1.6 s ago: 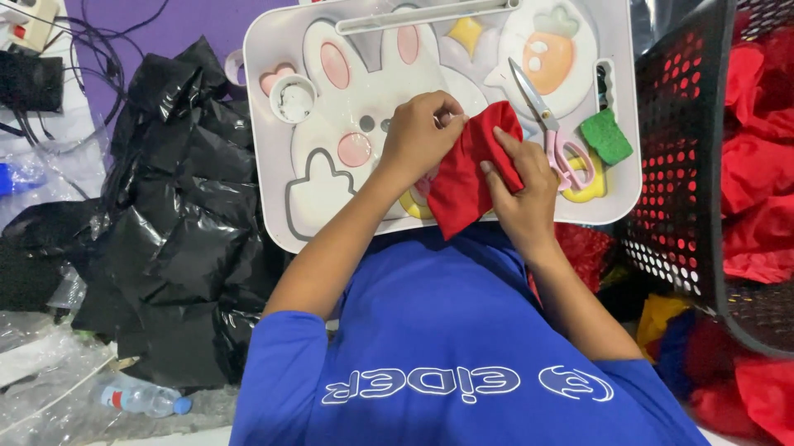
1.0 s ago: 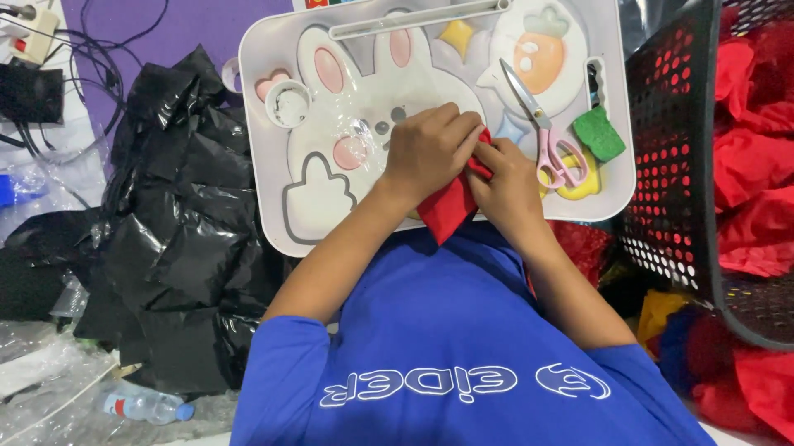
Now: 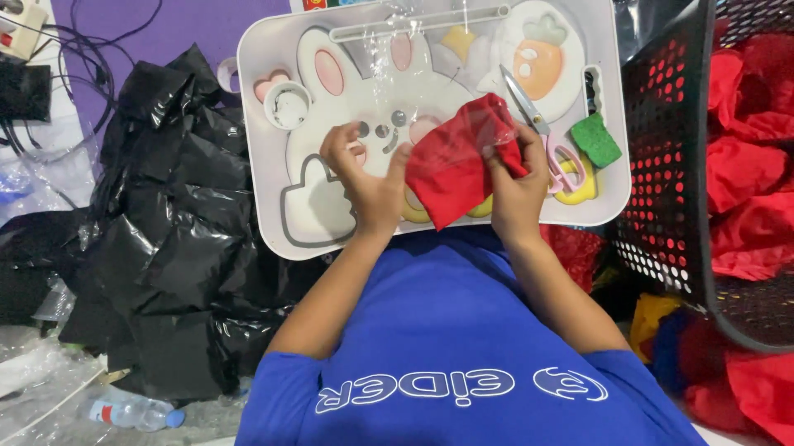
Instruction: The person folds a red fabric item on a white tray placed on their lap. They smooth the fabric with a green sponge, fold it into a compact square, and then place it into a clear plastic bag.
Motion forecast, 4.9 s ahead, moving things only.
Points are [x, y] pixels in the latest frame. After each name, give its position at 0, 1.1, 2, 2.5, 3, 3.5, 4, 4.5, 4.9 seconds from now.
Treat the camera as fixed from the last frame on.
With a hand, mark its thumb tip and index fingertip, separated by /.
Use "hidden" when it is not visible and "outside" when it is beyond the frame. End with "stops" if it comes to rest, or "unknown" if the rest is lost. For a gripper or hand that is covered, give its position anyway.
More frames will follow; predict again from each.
folded red fabric item: [462, 159] [452, 138] [458, 116] [457, 99] [447, 93] [435, 122] [316, 72] [318, 70] [381, 123]
clear plastic bag: [440, 105] [451, 127] [461, 112] [468, 127] [465, 133] [448, 141] [314, 63] [320, 51] [407, 104]
left hand: [419, 144]/[372, 122] [436, 165]/[422, 137] [450, 164]/[438, 137] [454, 184]/[444, 140] [439, 159]/[427, 127] [332, 127]/[352, 82] [307, 79]/[295, 25] [301, 77]/[283, 37] [359, 137]/[348, 128]
right hand: [482, 152]/[506, 121] [453, 161]/[475, 147] [478, 157]/[483, 150] [477, 144]/[484, 124] [475, 139]/[479, 133] [455, 154]/[466, 142] [498, 145]/[490, 129] [503, 116]/[508, 84] [459, 162]/[466, 123]

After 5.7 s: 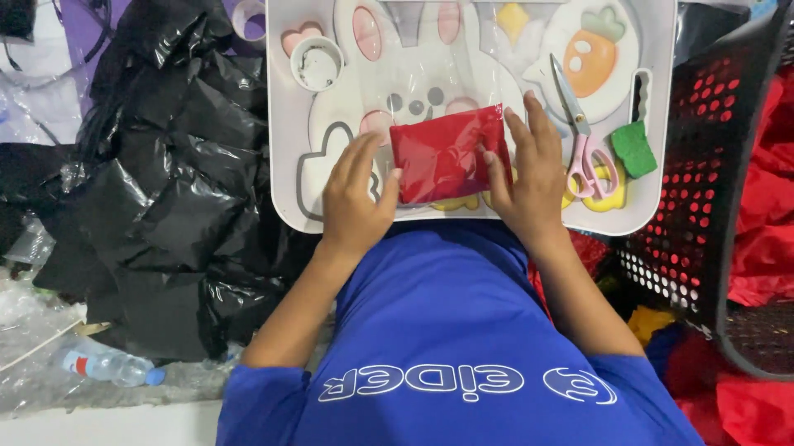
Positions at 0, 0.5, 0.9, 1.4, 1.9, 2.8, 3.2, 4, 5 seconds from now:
folded red fabric item: [449, 155] [448, 155] [449, 157] [460, 156] [458, 159] [447, 160] [455, 162] [455, 86] [449, 74]
clear plastic bag: [444, 118] [445, 101] [446, 103] [452, 106] [453, 109] [448, 113] [453, 118] [455, 72] [449, 67]
left hand: [400, 171]/[387, 133] [451, 163]/[446, 112] [451, 166]/[445, 115] [447, 164]/[440, 114] [446, 164]/[438, 117] [423, 240]/[445, 142] [396, 167]/[423, 128] [405, 111]/[395, 93] [390, 100]/[382, 67]
right hand: [485, 151]/[504, 108] [452, 171]/[460, 116] [452, 170]/[459, 116] [475, 66]/[499, 9] [459, 180]/[458, 109] [471, 199]/[458, 139] [483, 200]/[464, 133] [494, 105]/[503, 93] [515, 62]/[523, 54]

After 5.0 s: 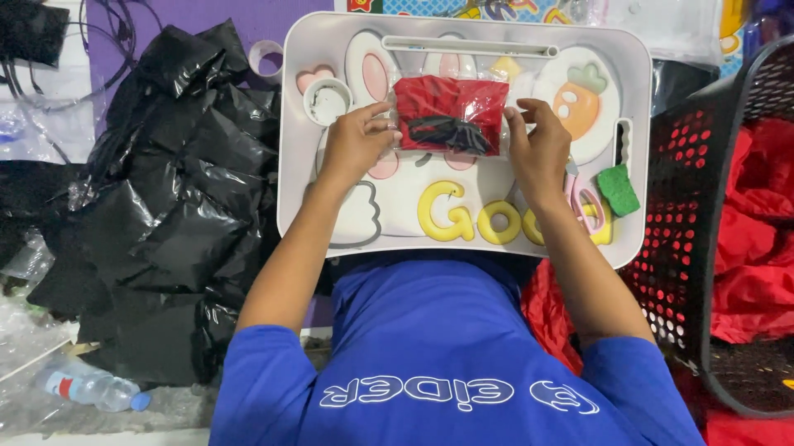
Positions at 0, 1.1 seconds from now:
left hand: [394, 137]/[387, 106] [449, 116]/[447, 73]
right hand: [509, 107]/[517, 101] [448, 131]/[460, 82]

